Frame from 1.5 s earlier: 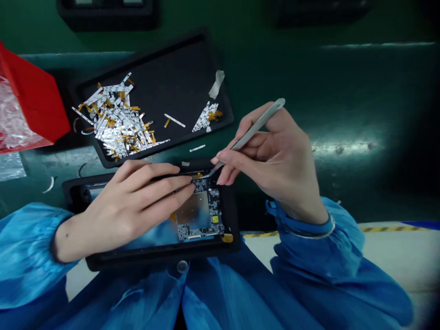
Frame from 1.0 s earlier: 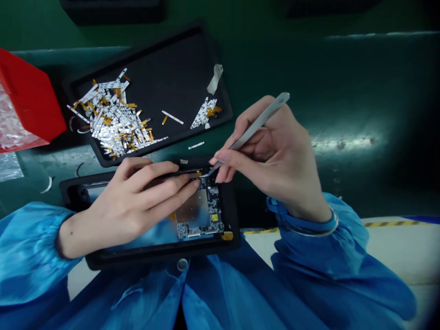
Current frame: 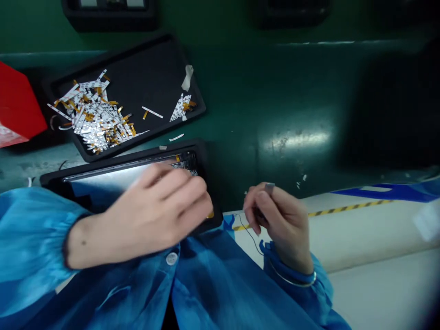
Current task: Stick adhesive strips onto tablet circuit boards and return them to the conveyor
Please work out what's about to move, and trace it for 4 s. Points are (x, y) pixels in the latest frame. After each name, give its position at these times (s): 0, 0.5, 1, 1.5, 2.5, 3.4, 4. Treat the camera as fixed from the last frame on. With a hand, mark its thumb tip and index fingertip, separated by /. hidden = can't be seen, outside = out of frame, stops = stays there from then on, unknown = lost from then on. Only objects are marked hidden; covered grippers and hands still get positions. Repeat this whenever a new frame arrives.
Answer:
metal tweezers: (267, 194) (222, 231) (215, 248) (201, 241) (199, 224) (227, 209) (226, 209)
open tablet in black tray: (131, 194) (129, 204) (129, 206) (128, 206) (124, 203) (133, 207) (134, 206)
left hand: (198, 199)/(201, 193) (193, 216)/(193, 212) (193, 201)/(191, 207) (151, 170)/(160, 161) (175, 222)/(191, 215) (158, 163)/(158, 157) (156, 157)/(159, 153)
right hand: (254, 188)/(246, 209) (206, 220)/(204, 220) (206, 223)/(200, 226) (201, 221)/(197, 224) (202, 216)/(197, 221) (200, 218)/(221, 209) (201, 214)/(219, 210)

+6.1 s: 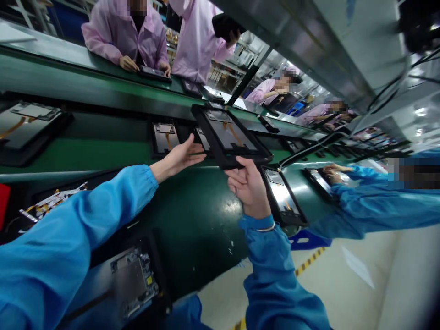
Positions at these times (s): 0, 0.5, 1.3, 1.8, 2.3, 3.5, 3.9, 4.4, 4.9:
metal tweezers: hidden hidden (128, 209) (121, 228) (140, 254) (171, 233) (175, 234) (151, 223) (152, 222)
open tablet in black tray: (230, 134) (72, 279) (74, 323) stops
white strip with orange tab: hidden hidden (111, 210) (96, 244) (129, 247) (126, 249) (127, 250) stops
left hand: (197, 132)/(202, 145) (77, 218)/(82, 218) (101, 224)/(102, 230) (84, 252)/(87, 261) unknown
right hand: (229, 155)/(237, 171) (139, 205)/(136, 208) (117, 223)/(119, 224) (95, 249)/(94, 245) (140, 244)/(129, 249) (163, 235)/(152, 230) (167, 224)/(167, 236) (135, 236)/(149, 223) (137, 232)/(152, 222)

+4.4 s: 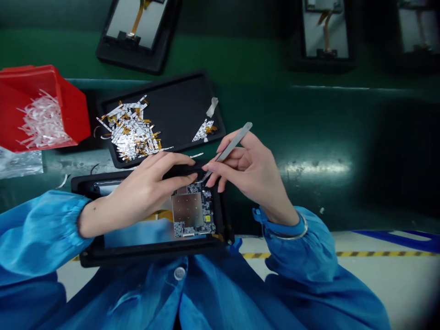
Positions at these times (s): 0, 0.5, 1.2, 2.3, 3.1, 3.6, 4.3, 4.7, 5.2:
metal tweezers: (227, 151) (228, 151) (232, 152) (236, 261) (216, 264) (216, 264) (216, 263) (210, 256) (214, 244)
open tablet in black tray: (151, 216) (151, 216) (151, 216) (151, 216) (144, 212) (143, 214) (142, 210) stops
left hand: (179, 184)/(197, 178) (175, 201)/(190, 188) (176, 197)/(190, 188) (175, 196)/(194, 187) (207, 228)/(202, 221) (196, 224)/(196, 220) (183, 242)/(199, 227) (184, 248)/(199, 234) (186, 244)/(200, 235)
right hand: (203, 164)/(222, 152) (207, 159)/(226, 151) (205, 166)/(223, 157) (218, 243)/(214, 246) (213, 246)/(206, 249) (208, 247)/(207, 249) (210, 242)/(211, 245) (208, 241)/(207, 241) (214, 239)/(212, 242)

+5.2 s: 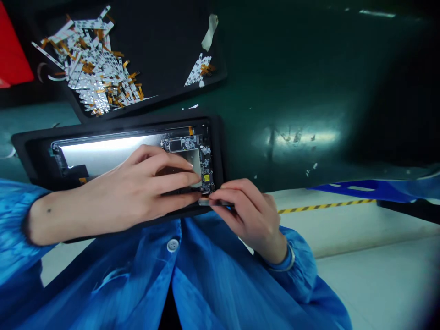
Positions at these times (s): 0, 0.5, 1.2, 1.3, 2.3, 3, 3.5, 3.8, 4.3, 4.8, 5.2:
metal tweezers: (213, 203) (206, 207) (206, 207) (205, 207) (229, 202) (392, 46) hidden hidden hidden hidden hidden
open tablet in black tray: (122, 174) (122, 174) (122, 174) (122, 174) (129, 175) (258, 24) outside outside stops
open tablet in black tray: hidden hidden hidden hidden hidden hidden hidden hidden outside (133, 135) (154, 195)
left hand: (182, 205)/(196, 196) (183, 202)/(199, 196) (178, 197)/(205, 194) (179, 197)/(202, 194) (177, 199)/(189, 196) unknown
right hand: (212, 198)/(210, 201) (211, 204)/(208, 199) (209, 204)/(208, 202) (208, 204)/(207, 201) (208, 210)/(217, 193) (403, 21)/(389, 25) outside outside unknown

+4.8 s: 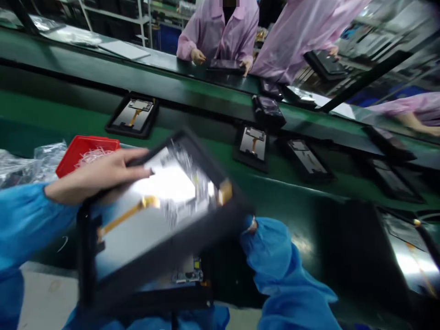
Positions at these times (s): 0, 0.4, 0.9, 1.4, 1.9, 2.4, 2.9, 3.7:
metal tweezers: hidden hidden (181, 168) (200, 165) (197, 178) (209, 211) (202, 232) (200, 242)
open tablet in black tray: (158, 220) (151, 272) stops
white strip with orange tab: hidden hidden (168, 181) (184, 174) (179, 189) (181, 218) (186, 229) (183, 228)
left hand: (163, 173)/(167, 163) (170, 239)/(182, 225) (153, 187)/(155, 190) (173, 185)/(164, 186) (182, 194)/(174, 201) (162, 221)/(164, 226) (136, 203)/(145, 194) (165, 233)/(180, 227)
right hand: (181, 188)/(183, 187) (154, 187)/(158, 180) (163, 176)/(175, 178) (183, 164)/(193, 171) (174, 181)/(187, 182) (187, 219)/(186, 220) (196, 224)/(190, 228) (202, 229)/(188, 228)

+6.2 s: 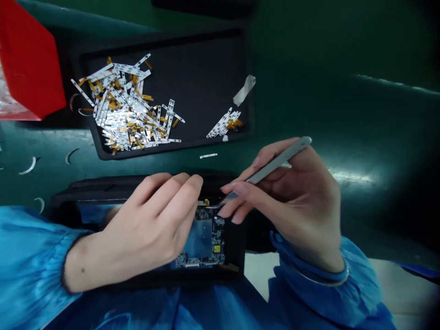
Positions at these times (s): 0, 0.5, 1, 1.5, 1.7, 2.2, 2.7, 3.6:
metal tweezers: (265, 171) (270, 178) (270, 178) (271, 178) (271, 177) (271, 180) (275, 187) (254, 302)
left hand: (189, 206)/(196, 191) (216, 204)/(203, 197) (166, 230)/(187, 214) (161, 237)/(184, 220) (164, 230)/(190, 218) (171, 226)/(199, 212) (170, 221)/(203, 211) (174, 238)/(202, 226)
right hand: (229, 187)/(262, 169) (231, 188)/(273, 176) (230, 189)/(268, 180) (231, 187)/(270, 179) (231, 188)/(271, 180) (233, 189)/(270, 180) (232, 193)/(267, 187) (230, 270)/(237, 283)

